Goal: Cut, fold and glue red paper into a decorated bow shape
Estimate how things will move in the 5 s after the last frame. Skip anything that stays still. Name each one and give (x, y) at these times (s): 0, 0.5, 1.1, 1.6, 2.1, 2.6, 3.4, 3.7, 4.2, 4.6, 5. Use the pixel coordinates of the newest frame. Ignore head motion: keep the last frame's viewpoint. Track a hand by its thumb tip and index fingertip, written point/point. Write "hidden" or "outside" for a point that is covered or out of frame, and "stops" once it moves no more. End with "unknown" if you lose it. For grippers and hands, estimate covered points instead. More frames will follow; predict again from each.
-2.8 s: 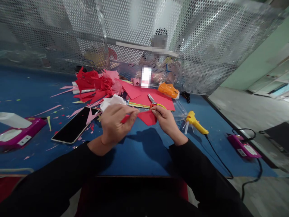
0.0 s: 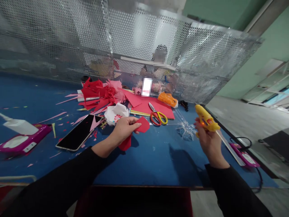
red paper bow: (142, 125) (137, 121) (136, 121) (137, 124) (137, 123) (137, 123) (137, 123) (137, 123) (136, 123) (137, 124) (131, 117)
yellow hot glue gun: (206, 119) (160, 115) (157, 126) (156, 129) (156, 128) (157, 128) (157, 129) (156, 129) (156, 128) (158, 119) (182, 116)
left hand: (143, 124)/(143, 125) (139, 119)/(137, 120) (135, 118)/(135, 120) (137, 120)/(138, 122) (137, 119)/(139, 120) (136, 119)/(139, 120) (137, 119)/(139, 120) (136, 119)/(139, 119) (135, 120)/(138, 116) (136, 120)/(138, 119) (131, 114)/(131, 113)
right hand: (195, 122)/(195, 119) (155, 119)/(153, 119) (152, 132)/(148, 126) (150, 134)/(150, 132) (151, 132)/(151, 132) (151, 132)/(152, 133) (151, 132)/(152, 133) (151, 132)/(152, 134) (151, 131)/(152, 133) (154, 124)/(152, 126) (180, 120)/(183, 119)

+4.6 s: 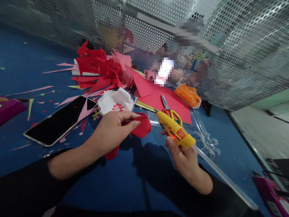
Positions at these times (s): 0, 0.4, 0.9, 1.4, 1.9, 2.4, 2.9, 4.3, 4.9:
red paper bow: (141, 127) (135, 116) (125, 106) (88, 83) (89, 83) (91, 85) (94, 86) (165, 133) (163, 135)
yellow hot glue gun: (176, 129) (207, 126) (214, 135) (218, 142) stops
left hand: (141, 122)/(144, 119) (135, 112)/(135, 109) (126, 103)/(125, 96) (86, 78)/(87, 72) (86, 78)/(89, 74) (87, 80)/(89, 74) (89, 81)/(94, 76) (168, 130)/(163, 124) (162, 138)/(161, 138)
right hand: (168, 135)/(163, 135) (203, 132)/(206, 130) (211, 139)/(213, 136) unknown

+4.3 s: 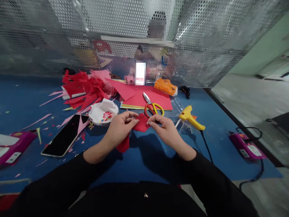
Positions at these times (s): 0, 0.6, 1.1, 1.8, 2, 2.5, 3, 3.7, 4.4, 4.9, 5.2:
red paper bow: (141, 123) (141, 125) (142, 128) (143, 127) (143, 127) (143, 131) (142, 133) (142, 134) (139, 128) (137, 132) (137, 133)
small pink square gem: hidden (147, 124) hidden hidden hidden (145, 126) (143, 126) (143, 125) (138, 120) (138, 122) (137, 122)
left hand: (141, 121)/(140, 118) (140, 127)/(140, 128) (143, 129)/(142, 131) (144, 129)/(143, 132) (145, 129)/(143, 132) (143, 128)/(139, 124) (143, 127)/(145, 129) (143, 128)/(146, 128) (141, 123)/(141, 123) (141, 123)/(139, 127) (141, 123)/(139, 127)
right hand: (148, 122)/(148, 125) (150, 123)/(148, 126) (146, 126)/(144, 130) (146, 127)/(146, 129) (147, 128)/(146, 130) (148, 125)/(148, 127) (146, 125)/(146, 128) (147, 125)/(147, 127) (149, 122)/(150, 119) (144, 128)/(145, 122) (144, 129)/(145, 122)

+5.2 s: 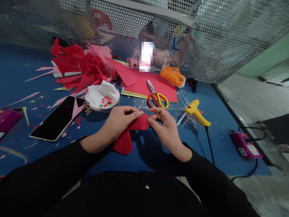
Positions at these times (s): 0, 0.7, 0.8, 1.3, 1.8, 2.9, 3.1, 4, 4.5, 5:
red paper bow: (140, 122) (139, 122) (139, 123) (139, 122) (139, 122) (141, 121) (144, 115) (143, 115) (143, 114) (141, 112)
yellow hot glue gun: (196, 112) (196, 112) (196, 112) (196, 112) (196, 112) (196, 112) (196, 112) (196, 107) (173, 126) (163, 134)
small pink square gem: (141, 111) (140, 113) hidden hidden hidden hidden (143, 108) (143, 107) (142, 106) (141, 105)
left hand: (146, 111)/(142, 117) (146, 109)/(141, 117) (147, 111)/(141, 118) (148, 113)/(142, 118) (146, 111)/(142, 117) (148, 113)/(144, 118) (149, 120)/(146, 120) (144, 117)/(142, 120) (143, 114)/(141, 119) (143, 113)/(142, 117)
right hand: (149, 118)/(150, 112) (148, 119)/(149, 112) (148, 120)/(148, 112) (149, 119)/(150, 112) (149, 119)/(150, 112) (149, 118)/(150, 111) (155, 113)/(156, 108) (198, 115)/(199, 111) (165, 130)/(164, 125) (154, 136)/(157, 134)

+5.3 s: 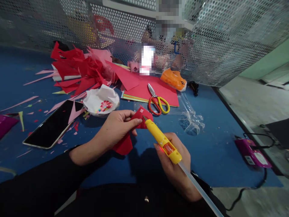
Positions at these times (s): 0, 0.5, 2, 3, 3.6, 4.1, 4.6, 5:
yellow hot glue gun: (164, 142) (164, 142) (165, 140) (166, 141) (165, 140) (164, 141) (190, 131) (201, 117)
right hand: (156, 144)/(158, 142) (156, 144)/(159, 143) (156, 143)/(160, 145) (157, 142)/(161, 144) (157, 142)/(161, 144) (156, 143)/(160, 144) (179, 136)/(176, 130) (199, 124)/(200, 117)

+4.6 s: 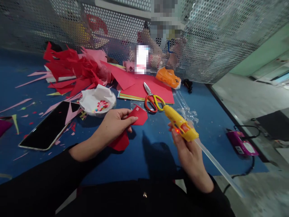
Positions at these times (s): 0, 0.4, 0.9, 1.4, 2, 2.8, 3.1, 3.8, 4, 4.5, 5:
red paper bow: (138, 116) (135, 118) (124, 121) (126, 128) (130, 135) (129, 136) stops
yellow hot glue gun: (181, 124) (193, 112) (187, 112) (165, 106) stops
small pink square gem: (137, 108) (135, 110) (124, 112) (127, 119) (132, 128) (131, 128) (130, 128) (131, 129) (131, 128) (130, 127) (129, 126)
left hand: (140, 118)/(136, 122) (137, 120)/(134, 119) (124, 119)/(123, 122) (123, 123)/(125, 131) (122, 134)/(127, 139) stops
right hand: (173, 130)/(171, 125) (193, 119)/(194, 113) (191, 119)/(190, 115) (181, 114)/(180, 110) (99, 107)/(101, 110) (101, 107)/(101, 109) (102, 103)/(101, 105) (102, 107)/(101, 108) (103, 106)/(101, 108) (100, 102)/(96, 104) (99, 98)/(98, 100)

